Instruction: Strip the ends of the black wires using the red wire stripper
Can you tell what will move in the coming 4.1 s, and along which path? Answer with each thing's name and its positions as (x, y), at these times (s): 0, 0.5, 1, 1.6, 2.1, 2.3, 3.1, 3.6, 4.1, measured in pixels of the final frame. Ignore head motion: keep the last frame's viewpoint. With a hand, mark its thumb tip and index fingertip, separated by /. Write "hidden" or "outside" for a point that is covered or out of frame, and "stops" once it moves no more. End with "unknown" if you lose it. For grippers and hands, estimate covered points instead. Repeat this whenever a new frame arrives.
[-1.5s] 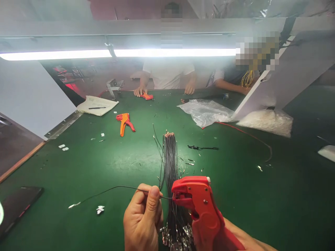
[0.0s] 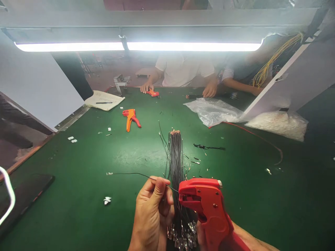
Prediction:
red wire stripper: (212, 213) (214, 214) (212, 213) (211, 216) (215, 213) (216, 212) (213, 213) (224, 195) (218, 196)
single black wire with terminal: (146, 176) (147, 177) (147, 177) (149, 177) (148, 177) (149, 176) (151, 179) (158, 180) (162, 182)
left hand: (165, 176)/(167, 185) (167, 178)/(170, 185) (168, 178)/(170, 190) (170, 180)/(169, 196) (171, 181)/(170, 198) (173, 181)/(171, 198) (170, 176)/(169, 193) (170, 175)/(168, 192) (181, 182)/(178, 202)
right hand: (209, 241)/(194, 233) (208, 250)/(194, 241) outside/(194, 250) outside outside outside/(209, 238) outside/(193, 242) (242, 247)/(199, 201) (234, 243)/(191, 208)

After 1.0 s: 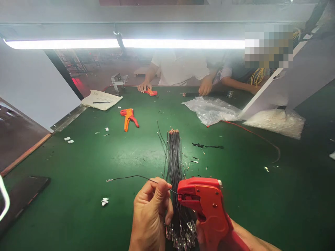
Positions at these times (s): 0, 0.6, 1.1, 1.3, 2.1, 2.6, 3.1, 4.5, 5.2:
red wire stripper: (211, 212) (210, 216) (214, 212) (214, 211) (211, 212) (223, 194) (216, 196) (223, 190) (227, 184)
single black wire with terminal: (144, 178) (146, 177) (145, 177) (146, 177) (149, 179) (156, 180) (160, 182) (162, 182) (167, 197)
left hand: (166, 178)/(168, 191) (167, 180)/(167, 197) (168, 181)/(168, 198) (170, 181)/(169, 198) (168, 176)/(167, 193) (168, 175)/(166, 192) (179, 182)/(176, 202) (185, 185)/(186, 195) (191, 196)/(194, 204)
right hand: outside/(193, 250) outside outside outside/(208, 238) outside/(192, 242) (241, 247)/(198, 201) (232, 244)/(190, 208) (236, 232)/(198, 192) (241, 222)/(211, 199)

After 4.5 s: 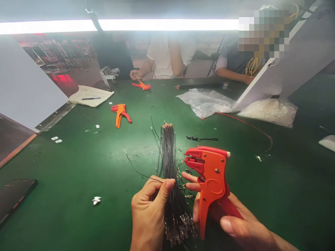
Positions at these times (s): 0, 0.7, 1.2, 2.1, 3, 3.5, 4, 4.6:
red wire stripper: (214, 183) (217, 177) (217, 174) (203, 192) (201, 188) (227, 181) (228, 185) (209, 198)
single black wire with terminal: (151, 178) (156, 194) (140, 201) hidden hidden (144, 221) (155, 201) (132, 186)
left hand: (174, 180)/(176, 190) (181, 191)/(184, 198) (167, 186)/(170, 198) (180, 206)/(185, 211) (190, 209)/(188, 213) (178, 198)/(181, 200) (181, 195)/(186, 204) (145, 180)/(149, 185)
right hand: (225, 225)/(189, 186) (230, 215)/(201, 192) (219, 206)/(198, 186) (217, 241)/(198, 245) (212, 216)/(202, 230) (238, 224)/(197, 187) (242, 229)/(198, 202) outside/(186, 215)

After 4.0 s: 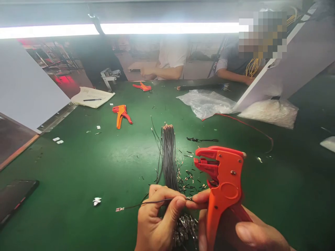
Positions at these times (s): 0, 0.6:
red wire stripper: (227, 187) (208, 200)
single black wire with terminal: (154, 202) (131, 187)
left hand: (180, 196)/(185, 206) (145, 181)/(149, 186)
right hand: (241, 230)/(197, 203) outside/(185, 217)

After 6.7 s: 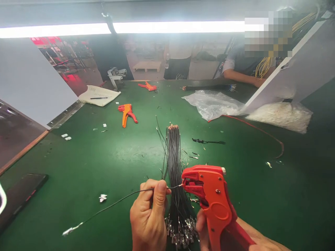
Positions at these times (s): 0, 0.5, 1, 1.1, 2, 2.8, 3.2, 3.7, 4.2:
red wire stripper: (216, 202) (217, 182) (214, 179) (216, 177) (209, 178) (215, 182) (212, 195) (205, 191) (201, 194)
single black wire with terminal: (128, 196) hidden hidden hidden hidden (156, 206) (142, 207) (185, 206) hidden
left hand: (162, 181)/(169, 195) (191, 204)/(194, 208) (206, 217)/(202, 215) (206, 216)/(201, 216) (204, 217)/(198, 217) (161, 198)/(174, 204) (148, 194)/(159, 207) unknown
right hand: outside/(196, 232) (222, 217)/(240, 181) (213, 208)/(204, 209) (215, 205)/(206, 207) (215, 212)/(200, 209) (241, 229)/(202, 179) (234, 237)/(197, 196) (223, 235)/(196, 210) outside/(193, 215)

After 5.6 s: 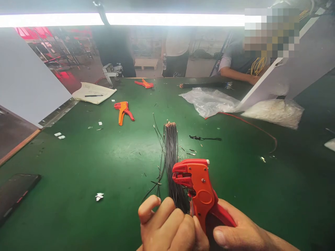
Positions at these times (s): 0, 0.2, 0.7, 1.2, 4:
right hand: (218, 239)/(200, 236) (215, 239)/(200, 230) (217, 230)/(202, 231) (215, 217)/(200, 229) unknown

